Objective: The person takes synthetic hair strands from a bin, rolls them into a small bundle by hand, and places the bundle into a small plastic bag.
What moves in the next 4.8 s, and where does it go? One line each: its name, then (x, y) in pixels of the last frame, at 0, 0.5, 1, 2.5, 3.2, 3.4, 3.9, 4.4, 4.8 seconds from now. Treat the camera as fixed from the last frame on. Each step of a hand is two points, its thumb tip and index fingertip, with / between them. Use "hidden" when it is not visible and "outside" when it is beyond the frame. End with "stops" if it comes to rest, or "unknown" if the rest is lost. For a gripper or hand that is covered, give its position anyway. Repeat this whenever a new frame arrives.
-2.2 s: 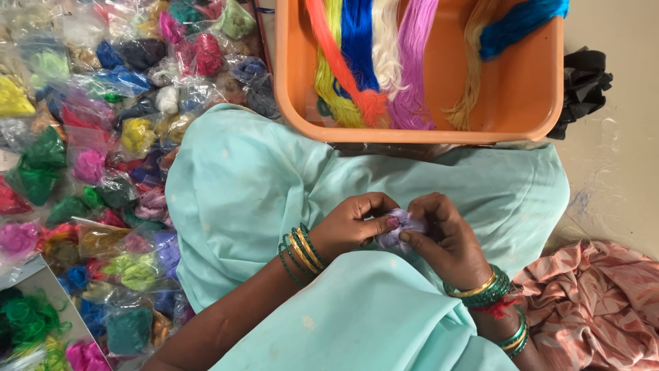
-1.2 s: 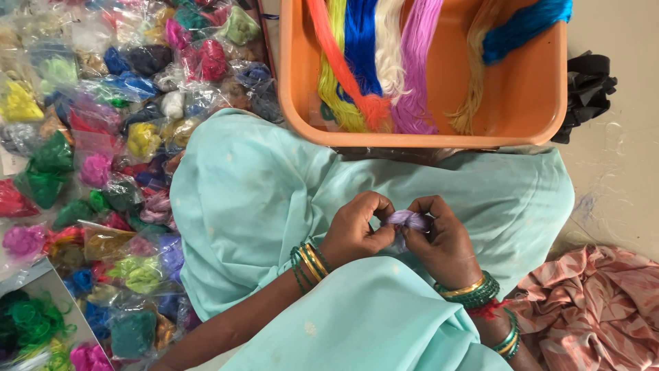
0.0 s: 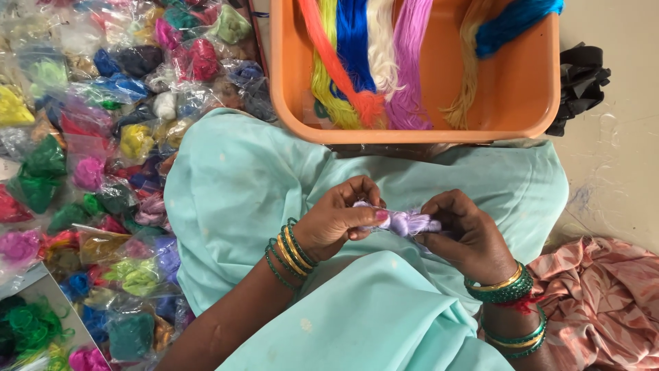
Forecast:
lavender synthetic hair bundle: (402, 222) (371, 226) (433, 208) (393, 209) (389, 209) (391, 218) (362, 229) (443, 266) (455, 225)
left hand: (378, 213)/(374, 202) (336, 224)/(336, 198) (395, 219)/(382, 213) (391, 236)/(380, 211) (389, 238)/(384, 209) (390, 253)/(388, 207) (401, 269)/(413, 256) (425, 274)/(433, 264) (406, 238)/(412, 224)
right hand: (423, 237)/(426, 211) (425, 244)/(421, 233) (476, 223)/(459, 200) (414, 194)/(409, 194) (405, 197)/(401, 195) (405, 214)/(414, 183) (385, 286)/(423, 200) (457, 252)/(448, 229) (453, 209)/(450, 198)

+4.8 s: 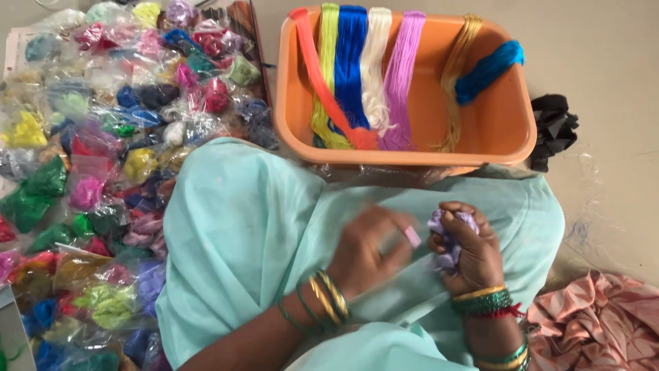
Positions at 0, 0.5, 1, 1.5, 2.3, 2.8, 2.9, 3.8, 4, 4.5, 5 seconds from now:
lavender synthetic hair bundle: (451, 235) (406, 231) (483, 251) (459, 263) (432, 255) (427, 259) (426, 264) (397, 248) (391, 263) (401, 258) (383, 264)
small clear plastic bag: (389, 176) (390, 180) (397, 210) (405, 252) (378, 257) (380, 253) (397, 260) (389, 251) (393, 266) (402, 258) (397, 268)
left hand: (402, 242)/(407, 226) (364, 189)/(358, 183) (365, 231)/(361, 233) (376, 251)/(375, 249) (379, 267)/(400, 232) (373, 253)/(392, 225) (374, 258)/(395, 229) (386, 265)/(400, 233) (390, 282)/(407, 245) (389, 266)/(401, 240) (393, 279)/(404, 251)
right hand: (447, 218)/(443, 209) (399, 249)/(388, 228) (470, 246)/(476, 225) (448, 268)/(444, 238) (431, 269)/(439, 241) (444, 296)/(431, 238) (456, 288)/(440, 240) (420, 287)/(421, 252) (407, 296)/(396, 265) (432, 283)/(423, 254) (419, 296)/(404, 267)

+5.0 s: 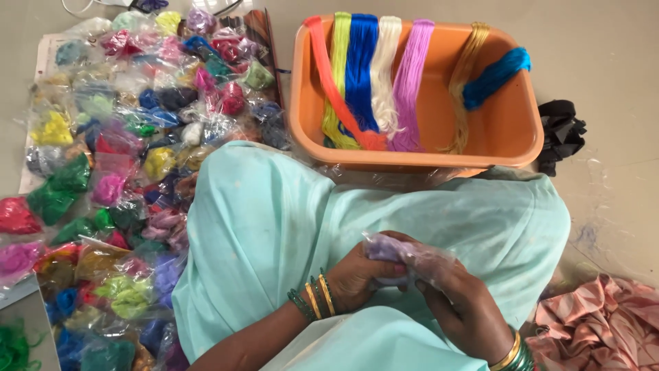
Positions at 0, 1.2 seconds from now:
lavender synthetic hair bundle: (391, 258) (411, 286)
small clear plastic bag: (406, 260) (411, 280)
left hand: (402, 272)/(412, 246) (397, 257)/(407, 259)
right hand: (427, 288)/(413, 260) (439, 272)/(422, 263)

